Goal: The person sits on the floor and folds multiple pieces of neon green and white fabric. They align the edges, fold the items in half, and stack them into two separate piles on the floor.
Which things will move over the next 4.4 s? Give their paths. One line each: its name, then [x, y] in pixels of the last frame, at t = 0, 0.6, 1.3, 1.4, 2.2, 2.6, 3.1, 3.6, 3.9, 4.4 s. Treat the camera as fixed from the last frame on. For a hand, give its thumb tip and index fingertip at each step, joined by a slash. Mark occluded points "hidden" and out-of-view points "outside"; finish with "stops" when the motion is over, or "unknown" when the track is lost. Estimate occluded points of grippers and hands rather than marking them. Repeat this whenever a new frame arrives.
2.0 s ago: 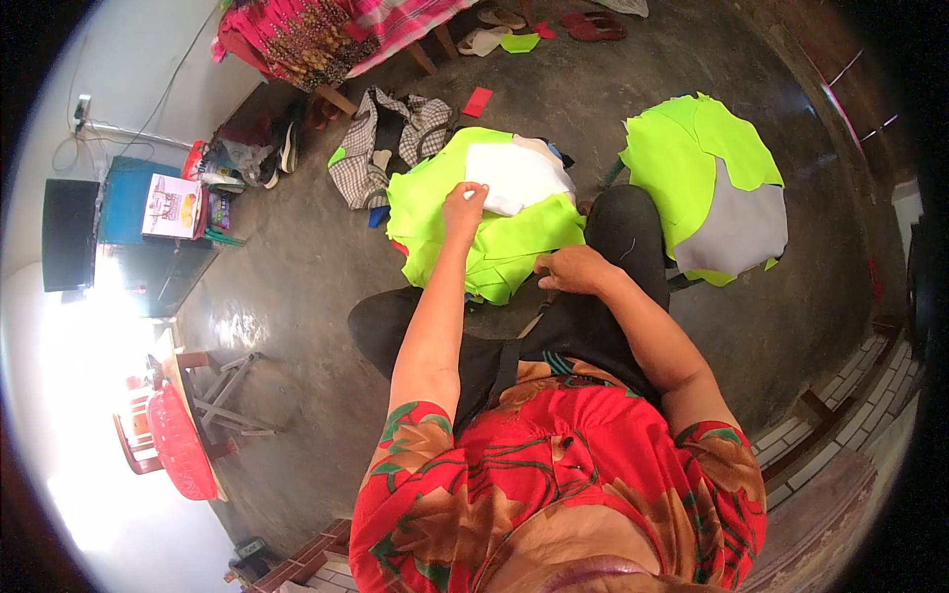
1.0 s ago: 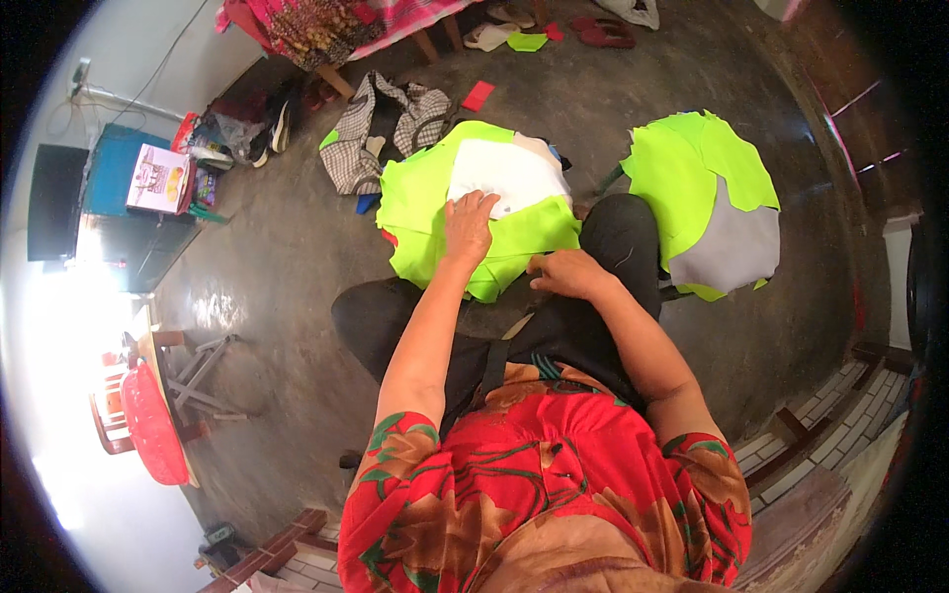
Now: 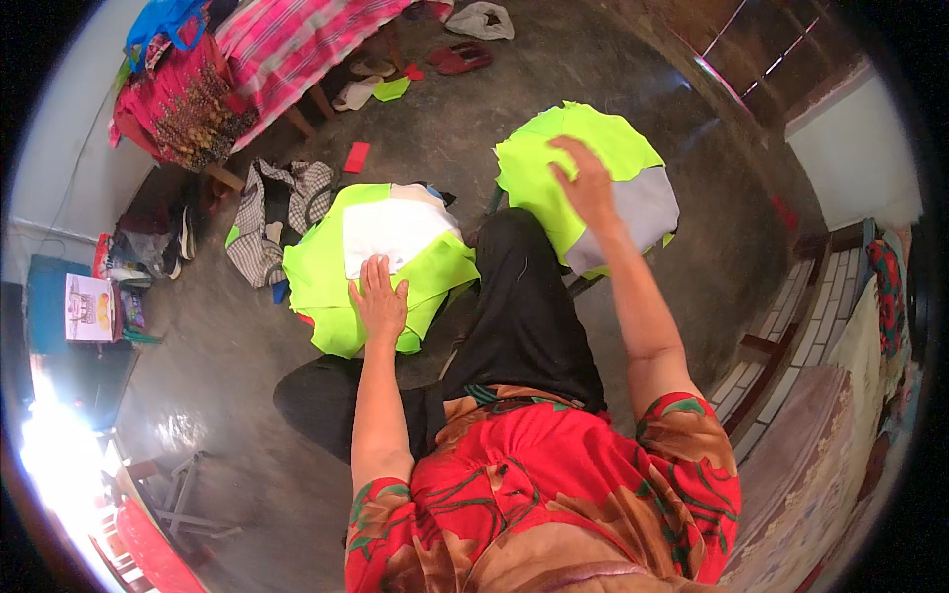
neon green fabric piece: [617, 142] [618, 139] [590, 111] [552, 124] [336, 230] [341, 243] [333, 243] stops
left hand: [404, 284]/[384, 259] [396, 267]/[370, 248] [402, 265]/[375, 248] [403, 265]/[376, 247] [409, 264]/[379, 245] [404, 262]/[380, 243] [396, 275]/[373, 253] stops
right hand: [550, 174]/[551, 149] [588, 160]/[590, 146] [608, 110]/[602, 112] [574, 106]/[565, 107] [340, 254]/[332, 252] [340, 287]/[320, 267] [356, 303]/[334, 277] [595, 173]/[604, 150] [606, 175]/[621, 152] [610, 152]/[614, 146]

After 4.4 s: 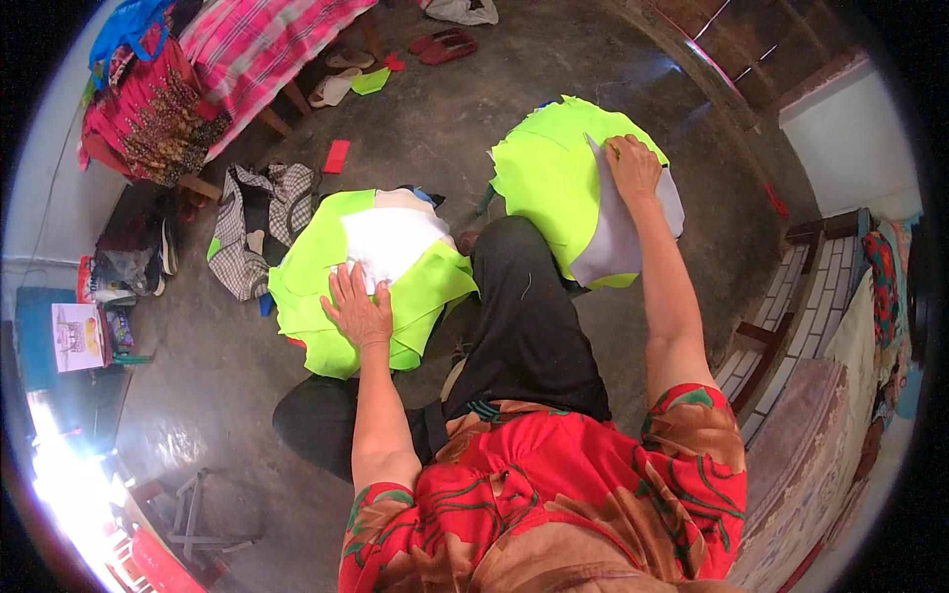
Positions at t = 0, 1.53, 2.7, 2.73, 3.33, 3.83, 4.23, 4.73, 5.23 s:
grey fabric piece: [629, 219] [625, 225] [468, 259] [459, 266] [494, 274] [459, 314] [393, 244] [346, 225] [369, 240]
left hand: [381, 284]/[355, 266] [381, 285]/[356, 266] [379, 277]/[354, 262] [375, 278]/[351, 263] [447, 320]/[429, 292] [458, 343]/[449, 329] [326, 277]/[316, 266] [314, 291]/[312, 275] [356, 337]/[347, 322]
right hand: [609, 149]/[613, 142] [597, 159]/[606, 149] [484, 203]/[487, 190] [465, 213]/[469, 200] [419, 306]/[422, 296] [457, 280]/[461, 267] [414, 141]/[419, 141] [409, 223]/[410, 219] [424, 291]/[421, 280]

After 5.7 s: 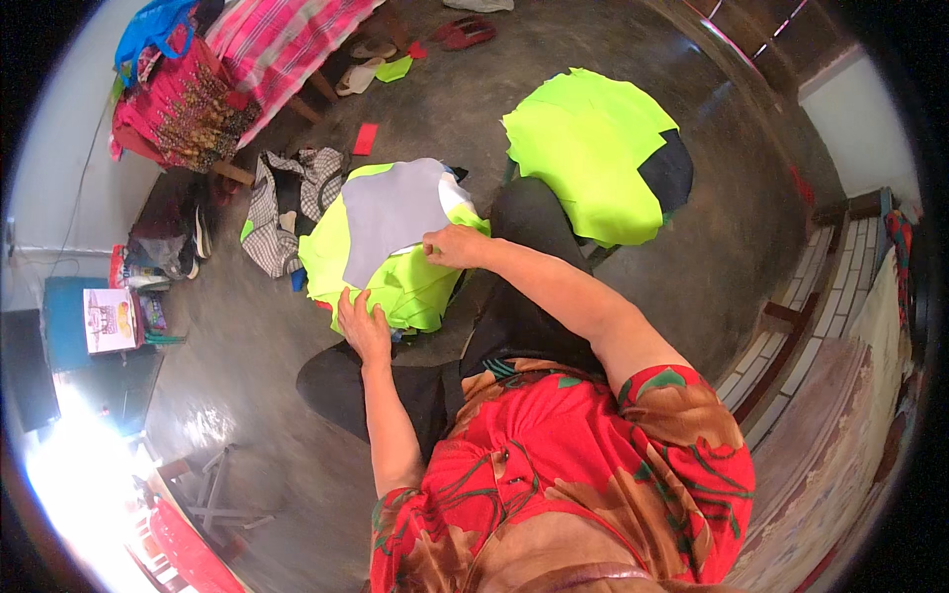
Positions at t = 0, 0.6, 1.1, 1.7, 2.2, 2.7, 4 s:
neon green fabric piece: [603, 194] [603, 194] [597, 203] [485, 251] [407, 301] [324, 309] [376, 293]
left hand: [376, 308]/[366, 294] [381, 310]/[372, 296] [381, 310]/[373, 298] [401, 305]/[397, 296] [427, 308]/[423, 291] [322, 297]/[309, 278] [372, 310]/[351, 299]
right hand: [430, 259]/[432, 251] [628, 191]/[644, 171] [622, 186]/[635, 177] [506, 221]/[503, 191] [445, 297]/[439, 264] [455, 265]/[454, 244] [450, 275]/[447, 260]

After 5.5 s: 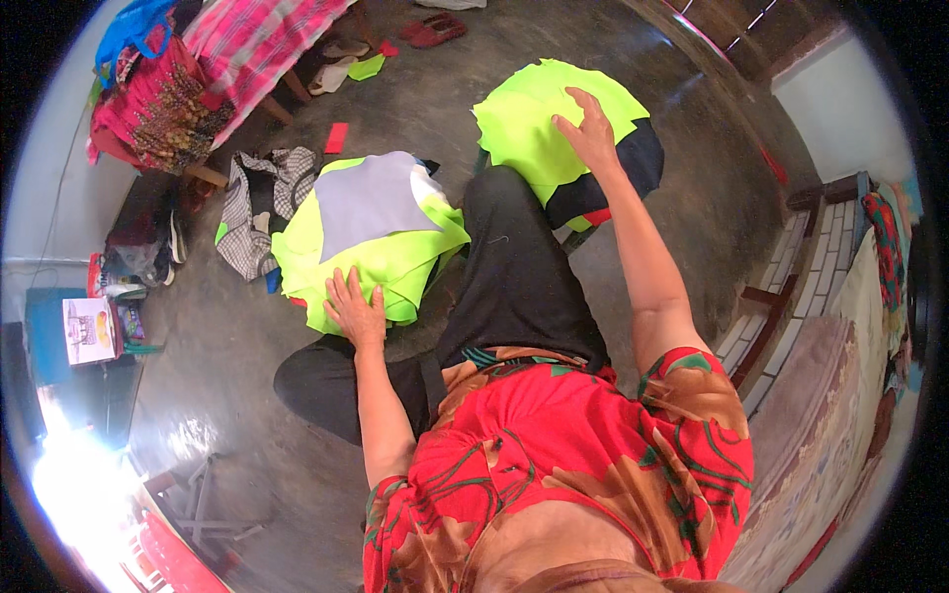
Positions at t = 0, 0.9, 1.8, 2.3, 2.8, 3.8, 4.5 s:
neon green fabric piece: [571, 111] [566, 103] [417, 219] [424, 240] [406, 245] [414, 241] [414, 241]
right hand: [556, 117]/[568, 92] [553, 101]/[557, 95] [422, 180]/[422, 186] [425, 227]/[429, 205] [418, 212]/[406, 198] [581, 114]/[587, 98] [579, 137]/[589, 130]

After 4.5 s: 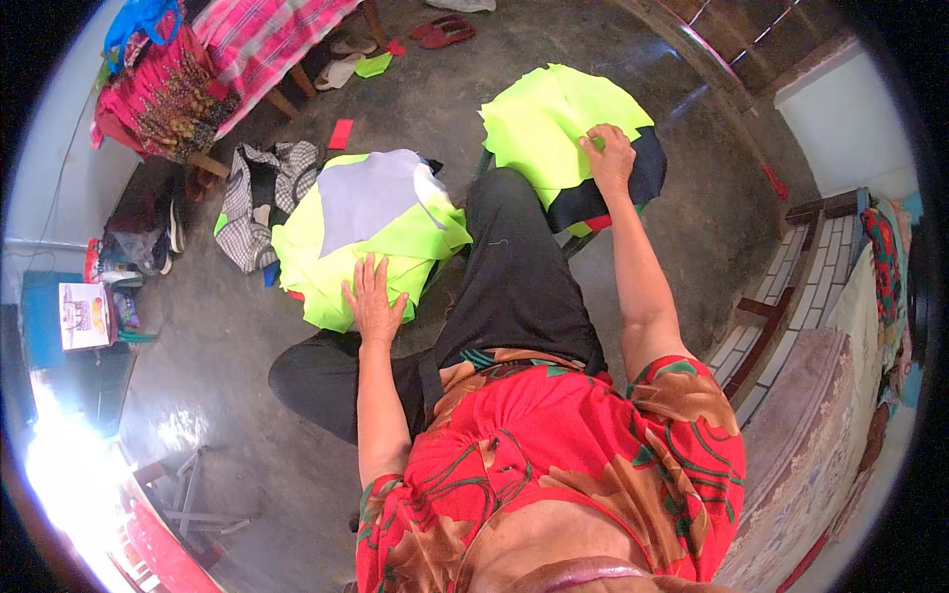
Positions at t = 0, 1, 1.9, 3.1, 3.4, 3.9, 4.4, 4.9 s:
neon green fabric piece: [593, 116] [402, 148] [313, 255] [309, 240] stops
right hand: [583, 142]/[593, 136] [402, 131]/[388, 119] [325, 229]/[309, 221] [458, 217]/[451, 208] [483, 197]/[475, 188] [581, 145]/[598, 123] [596, 136]/[600, 134] [644, 132]/[635, 132]

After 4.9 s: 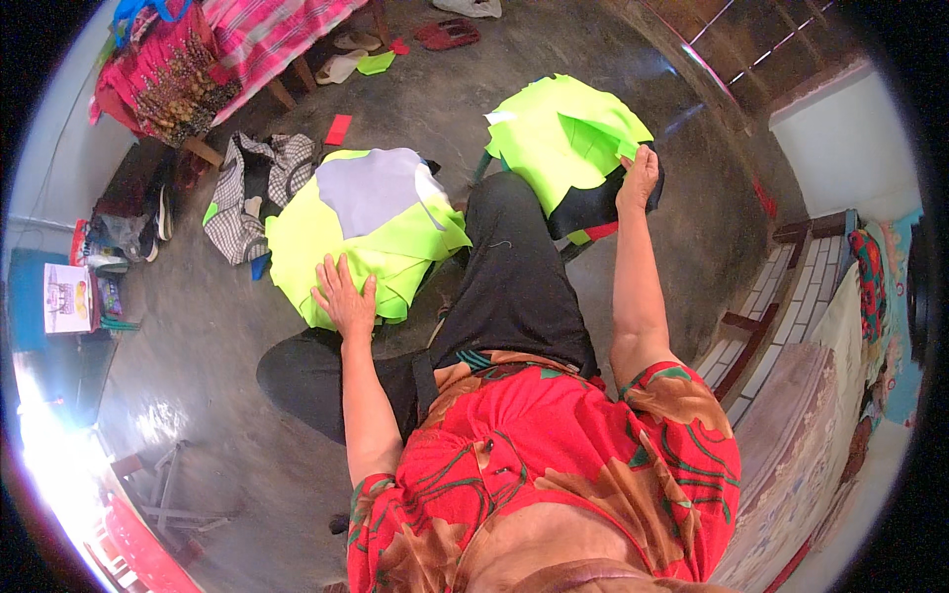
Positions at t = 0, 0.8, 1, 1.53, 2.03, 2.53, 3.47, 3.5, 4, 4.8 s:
neon green fabric piece: [601, 127] [463, 205] [419, 247] [408, 245] [409, 250] [355, 155] [363, 177] stops
right hand: [644, 146]/[635, 146] [466, 168]/[460, 177] [431, 203]/[428, 214] [424, 213]/[422, 226] [432, 194]/[420, 212] [440, 183]/[428, 195] [429, 200]/[423, 206] stops

